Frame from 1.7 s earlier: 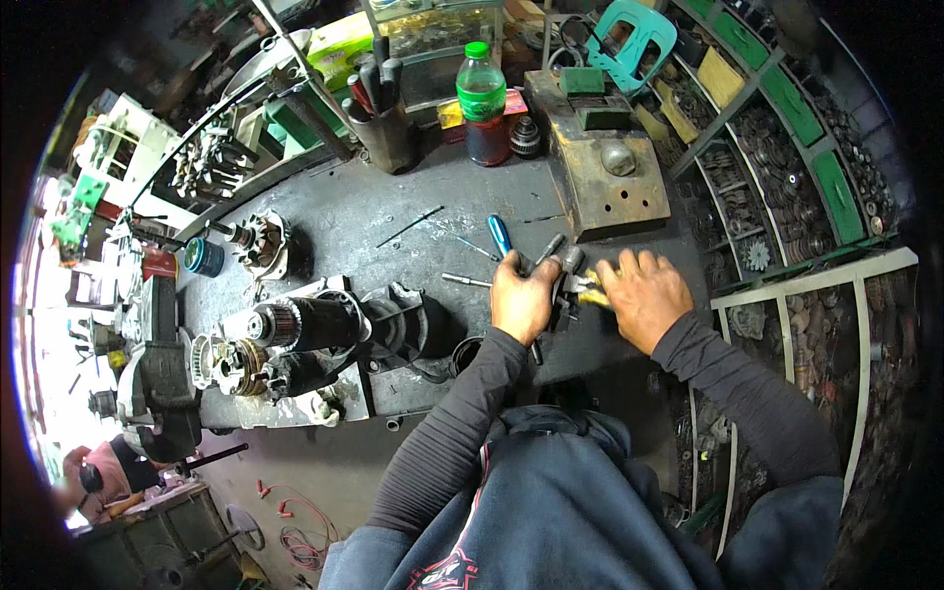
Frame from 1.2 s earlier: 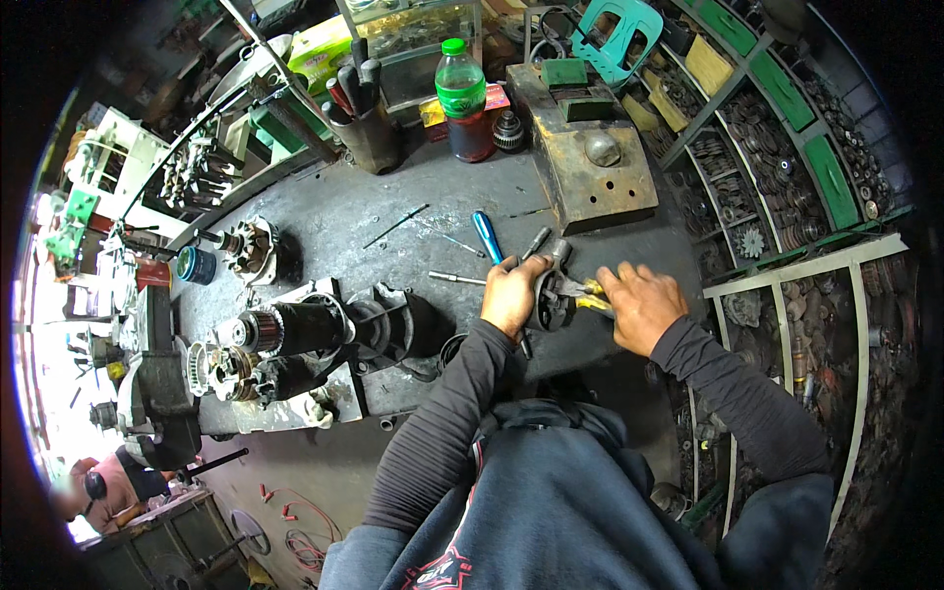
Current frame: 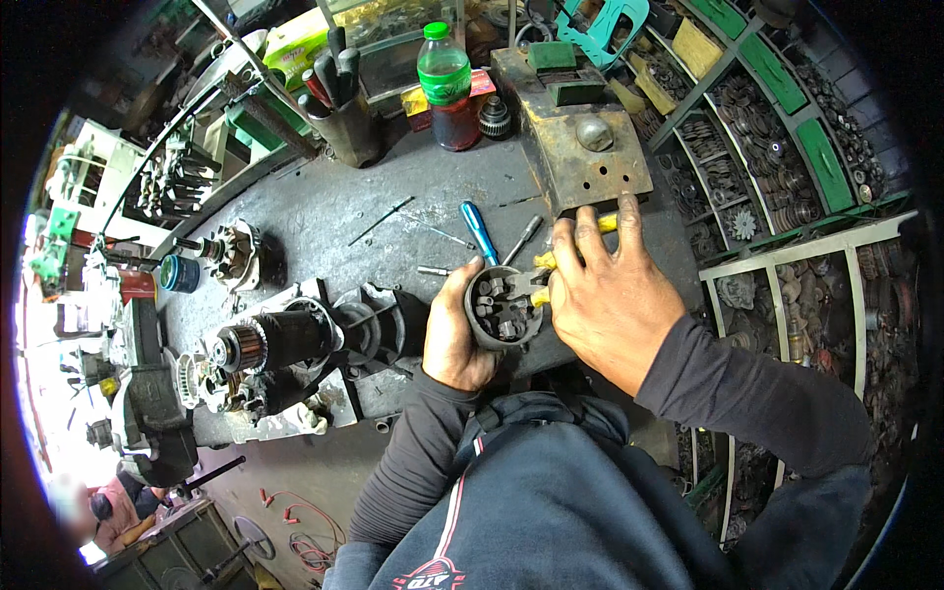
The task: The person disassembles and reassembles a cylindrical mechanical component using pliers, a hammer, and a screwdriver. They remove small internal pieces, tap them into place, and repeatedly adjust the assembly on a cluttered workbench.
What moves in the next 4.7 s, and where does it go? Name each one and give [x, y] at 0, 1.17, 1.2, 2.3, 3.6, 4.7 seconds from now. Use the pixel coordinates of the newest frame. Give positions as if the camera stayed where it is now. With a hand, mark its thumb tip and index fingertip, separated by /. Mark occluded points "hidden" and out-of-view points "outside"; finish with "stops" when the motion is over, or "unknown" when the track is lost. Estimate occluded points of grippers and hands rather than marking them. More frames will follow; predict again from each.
cylindrical metal brush housing: [503, 307] [505, 279] [508, 281] [490, 323] [467, 322] [478, 376]
yellow-handled cutting pliers: [549, 277] [518, 260] [518, 261] [603, 293] [569, 317] [542, 332]
left hand: [470, 262]/[492, 265] [488, 235]/[497, 237] [489, 234]/[501, 239] [455, 267]/[490, 278] [430, 276]/[463, 275] [422, 335]/[480, 327]
right hand: [568, 293]/[577, 259] [559, 244]/[553, 226] [560, 243]/[555, 227] [656, 327]/[647, 291] [625, 333]/[613, 308] [561, 381]/[581, 368]

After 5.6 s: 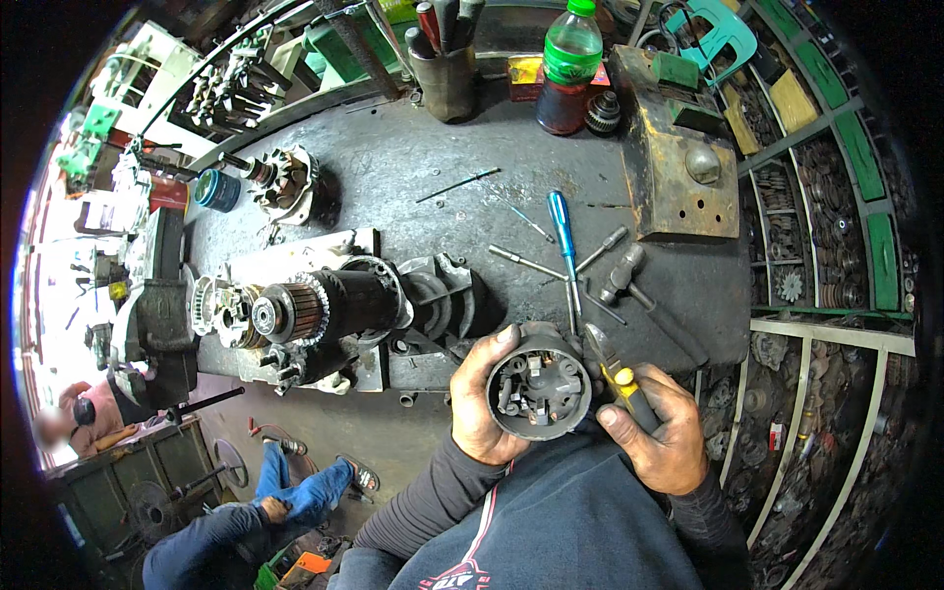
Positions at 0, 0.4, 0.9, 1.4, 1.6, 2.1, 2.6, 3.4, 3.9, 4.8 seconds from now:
cylindrical metal brush housing: [538, 388] [536, 388] [541, 376] [544, 392] [542, 398] [534, 415] [528, 395] [531, 387] [532, 394] [555, 409]
yellow-handled cutting pliers: [624, 381] [626, 380] [623, 365] [670, 295] [666, 283] stops
blue-handled screwdriver: [566, 245] [566, 245] [566, 245] [566, 245] [566, 245] [566, 236] [663, 453] [635, 430] [651, 371] [612, 411]
left hand: [498, 329]/[548, 327] [493, 328]/[546, 328] [499, 329]/[541, 329] [544, 372]/[552, 349] [545, 378]/[552, 356] [520, 388]/[531, 368] [516, 368]/[524, 351] [514, 357]/[525, 338] [502, 367]/[528, 338] [520, 442]/[513, 396]
right hand: [599, 417]/[612, 391] [598, 418]/[613, 393] [604, 409]/[629, 401] [658, 321]/[682, 307] [662, 306]/[682, 289] [549, 229]/[567, 176] [645, 454]/[702, 409] [623, 441]/[697, 400] [634, 386]/[633, 344] [574, 465]/[570, 354]

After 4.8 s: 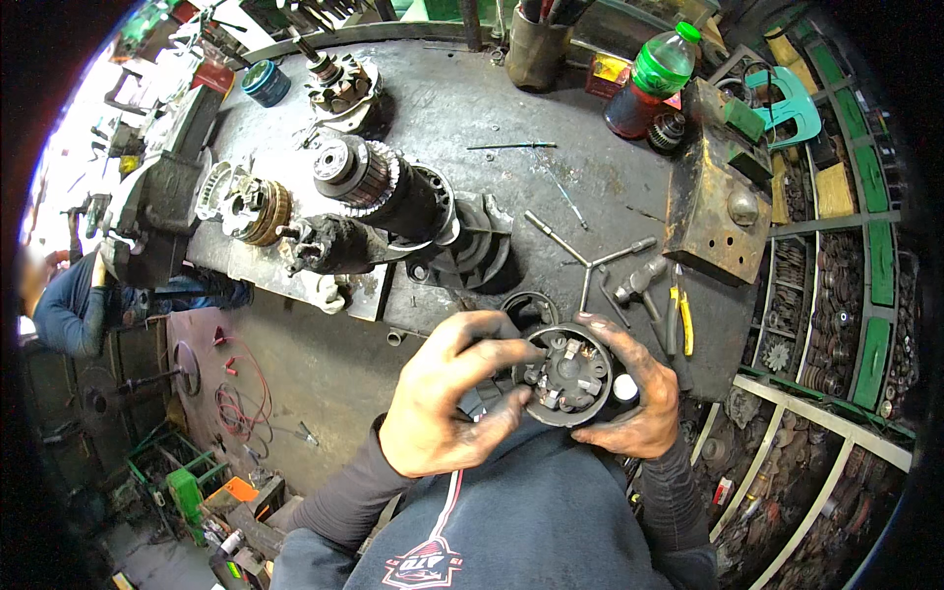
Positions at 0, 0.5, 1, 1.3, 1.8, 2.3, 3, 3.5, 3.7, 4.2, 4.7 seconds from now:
cylindrical metal brush housing: [565, 375] [567, 376] [570, 374] [575, 369] [572, 370] [565, 377] [562, 377] [563, 384] [560, 380] [554, 377] [524, 355]
blue-handled screwdriver: [622, 389] [619, 391] [619, 384] [627, 375] [620, 373] [625, 374] [628, 376] [625, 378] [624, 374] stops
left hand: [524, 399]/[533, 347] [521, 394]/[552, 357] [532, 392]/[545, 356] [539, 386]/[548, 352] [533, 386]/[543, 350] [518, 392]/[541, 351] [567, 442]/[555, 319] [570, 440]/[560, 327] [573, 436]/[551, 329] [543, 380]/[534, 328] [533, 403]/[504, 304]
right hand: [562, 441]/[593, 326] [574, 423]/[588, 327] [580, 418]/[582, 326] [579, 417]/[582, 320] [579, 414]/[574, 320] [573, 424]/[570, 329] [570, 422]/[574, 331] [565, 430]/[573, 334] [562, 429]/[571, 330] [560, 422]/[565, 324] [575, 388]/[581, 322]

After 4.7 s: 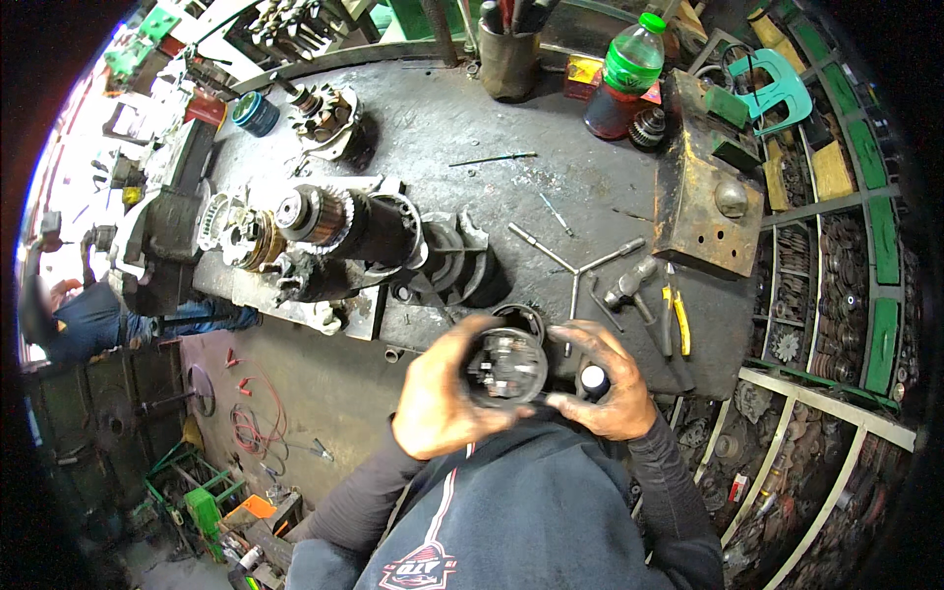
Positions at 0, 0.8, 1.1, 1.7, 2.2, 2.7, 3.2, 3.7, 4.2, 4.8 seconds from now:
cylindrical metal brush housing: [506, 367] [530, 335] [532, 334] stops
yellow-handled cutting pliers: [673, 302] [673, 302] [673, 302] [673, 302] [674, 305] [678, 298] [697, 257] [646, 128] [674, 133] [664, 241]
blue-handled screwdriver: [593, 381] [660, 325] [584, 311] [505, 276] [491, 272] [511, 290] [521, 273] [526, 271] [482, 266] [513, 277]
left hand: [519, 413]/[485, 319] [539, 372]/[521, 288] [548, 367]/[525, 282] [518, 304]/[520, 283] [509, 297]/[507, 277] [520, 305]/[520, 285] [527, 303]/[522, 282] [532, 305]/[523, 281] [516, 298]/[511, 287] [518, 304]/[519, 282]
right hand: [562, 397]/[563, 331] [675, 346]/[719, 319] [593, 349]/[633, 312] [661, 289]/[681, 243] [666, 327]/[695, 306] [673, 319]/[695, 311] [701, 301]/[726, 232] [652, 243]/[620, 140] [683, 214]/[691, 122] [670, 290]/[679, 225]

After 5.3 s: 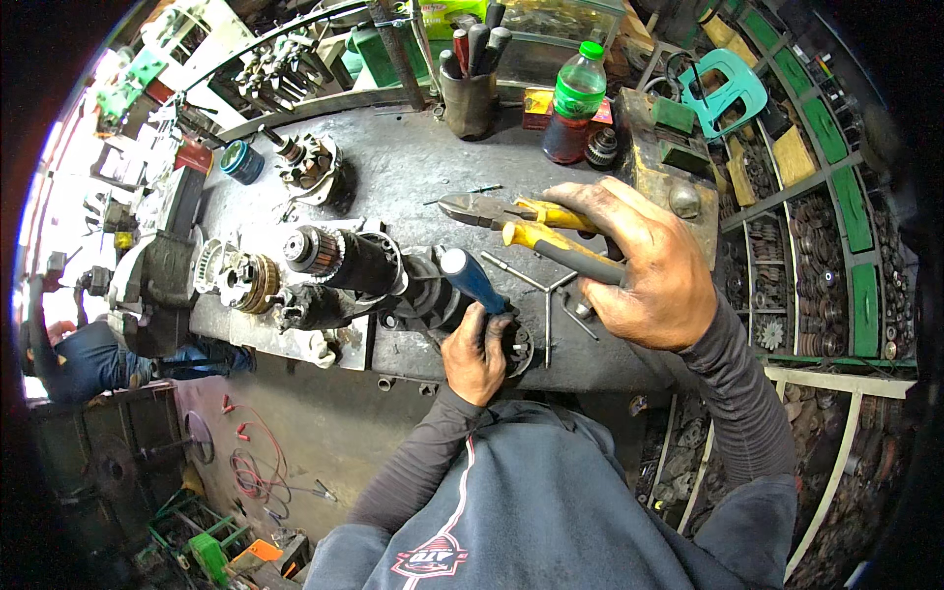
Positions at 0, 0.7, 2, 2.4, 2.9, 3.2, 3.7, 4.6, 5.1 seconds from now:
cylindrical metal brush housing: [515, 350] [515, 350] hidden [504, 357] [516, 388] [521, 389] [523, 385] [495, 356] [457, 338]
yellow-handled cutting pliers: [534, 226] [569, 167] [637, 285] [637, 285] [637, 285] [637, 285] [637, 285] [637, 286] [553, 380]
blue-handled screwdriver: [479, 288] [494, 289] [583, 239] [568, 238] stops
left hand: [499, 319]/[492, 307] [504, 320]/[495, 303] [560, 334]/[543, 283] [517, 386]/[471, 316] [530, 428]/[500, 352] [533, 427]/[511, 357] [530, 426]/[502, 349] [467, 361]/[498, 327] [479, 405]/[460, 317]
right hand: [602, 268]/[562, 193] [625, 228]/[591, 146] [571, 249]/[587, 240] [550, 308]/[544, 305] [549, 352]/[528, 349] [555, 350]/[529, 344] [560, 344]/[533, 340] [640, 317]/[657, 291] [575, 425]/[541, 437]

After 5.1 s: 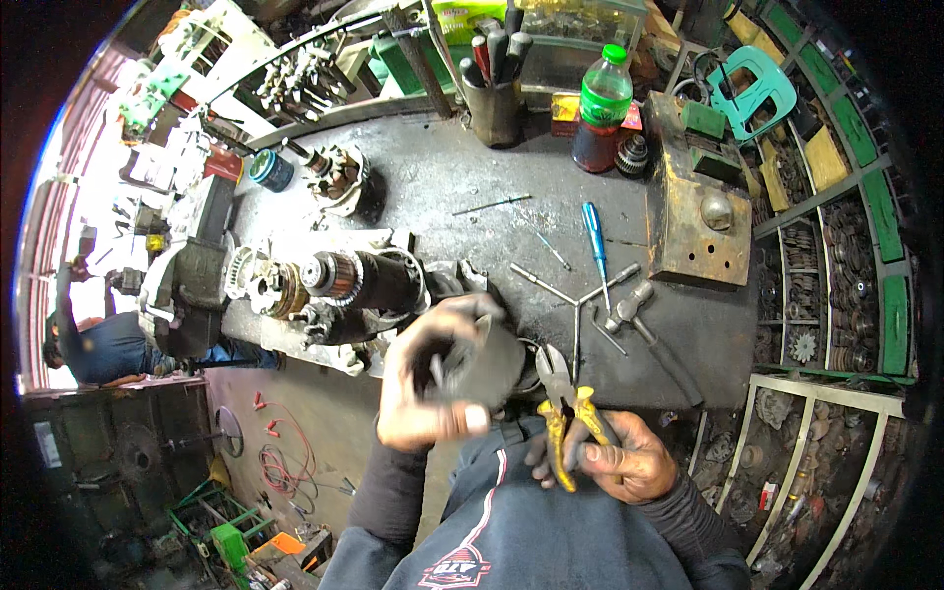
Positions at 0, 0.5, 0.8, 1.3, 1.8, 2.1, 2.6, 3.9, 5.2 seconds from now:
cylindrical metal brush housing: [475, 361] [430, 343] [438, 347] [437, 355] [440, 355] [441, 351] [450, 334] [450, 330] [460, 329]
yellow-handled cutting pliers: [568, 409] [558, 436] [537, 452] [532, 455] [534, 452] [539, 441] [530, 427] [534, 418] [549, 383]
left hand: [494, 429]/[479, 340] [393, 415]/[425, 300] [393, 408]/[430, 310] [394, 416]/[440, 333] [407, 421]/[447, 343] [411, 413]/[447, 336] [421, 391]/[459, 307] [422, 379]/[456, 309] [447, 337]/[460, 303]
right hand: [591, 451]/[558, 459] [587, 486]/[537, 474] [573, 502]/[518, 486] [581, 501]/[520, 499] [580, 494]/[533, 499] [581, 486]/[538, 482] [580, 488]/[520, 481] [574, 476]/[546, 465] [564, 439]/[566, 424]

